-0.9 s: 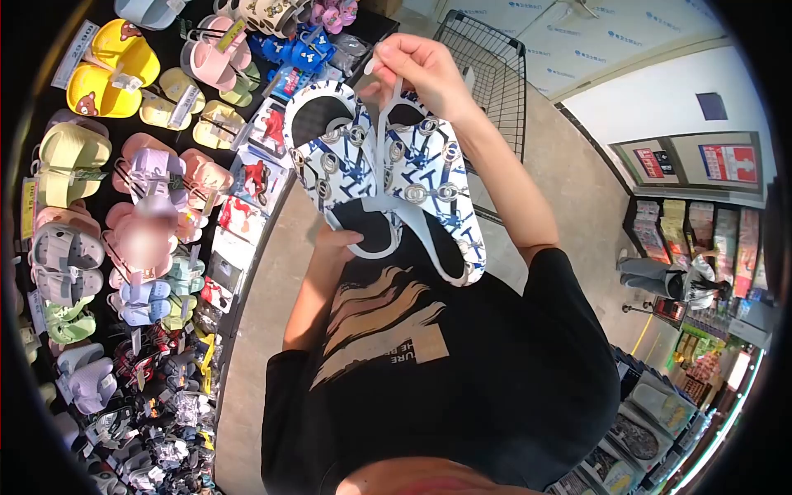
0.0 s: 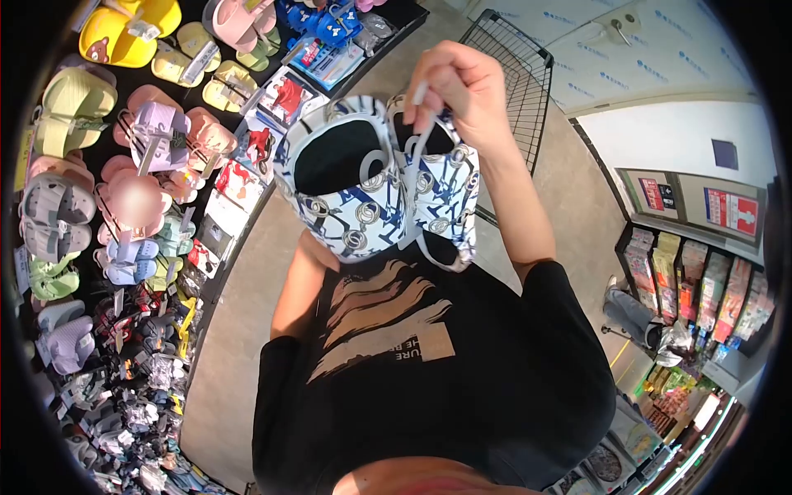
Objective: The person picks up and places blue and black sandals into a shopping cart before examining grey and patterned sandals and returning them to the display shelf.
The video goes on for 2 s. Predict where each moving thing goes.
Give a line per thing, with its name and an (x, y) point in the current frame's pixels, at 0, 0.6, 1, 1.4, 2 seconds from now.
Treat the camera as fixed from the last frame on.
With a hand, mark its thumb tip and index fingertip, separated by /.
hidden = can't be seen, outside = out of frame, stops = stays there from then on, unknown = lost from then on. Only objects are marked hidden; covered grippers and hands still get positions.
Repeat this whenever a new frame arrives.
pair of white and blue patterned sandals on a hanger: (384, 188) (386, 145) (395, 142) (381, 167) (371, 183)
left hand: (324, 245)/(361, 180) (357, 208)/(360, 161) (347, 183)/(345, 162) (345, 229)/(355, 190) (337, 235)/(339, 193)
right hand: (424, 71)/(412, 82) (427, 139)/(422, 122) (467, 99)/(446, 91) (436, 128)/(430, 113) (419, 145)/(427, 117)

